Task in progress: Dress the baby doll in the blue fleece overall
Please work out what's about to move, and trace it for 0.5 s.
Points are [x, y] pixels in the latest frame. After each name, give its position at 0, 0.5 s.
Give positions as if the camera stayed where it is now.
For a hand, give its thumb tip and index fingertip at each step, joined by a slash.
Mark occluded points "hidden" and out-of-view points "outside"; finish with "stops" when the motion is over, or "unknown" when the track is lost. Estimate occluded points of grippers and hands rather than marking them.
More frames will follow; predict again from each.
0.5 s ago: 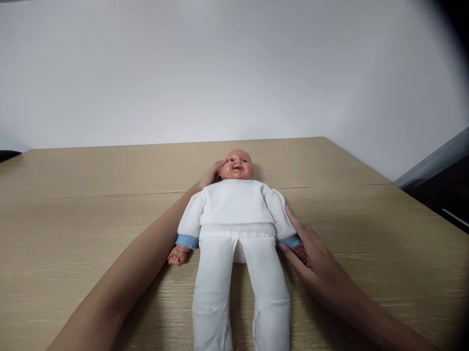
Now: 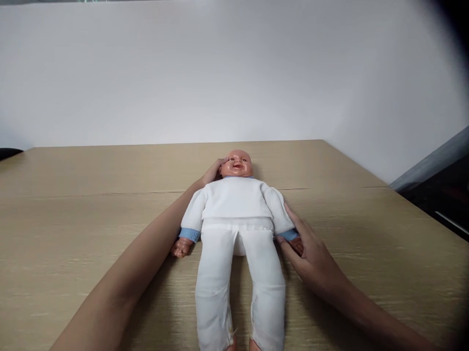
left hand: [231, 157]/[242, 164] [212, 167]/[213, 167]

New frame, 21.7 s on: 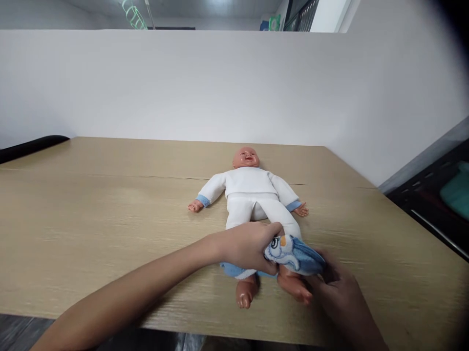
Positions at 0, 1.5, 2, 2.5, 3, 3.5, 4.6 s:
blue fleece overall: [282, 256] [257, 230] [256, 229] [253, 227] [253, 219] stops
left hand: [278, 275]/[277, 245] [232, 205]/[229, 210] [231, 211]/[228, 212] [231, 201]/[226, 204] [230, 192]/[224, 199] [229, 206]/[225, 205] [231, 216]/[229, 205]
right hand: [298, 261]/[297, 256] [278, 213]/[279, 213] [280, 213]/[276, 212] [281, 211]/[285, 217] [270, 192]/[275, 201] [277, 203]/[278, 204] [276, 216]/[275, 198]

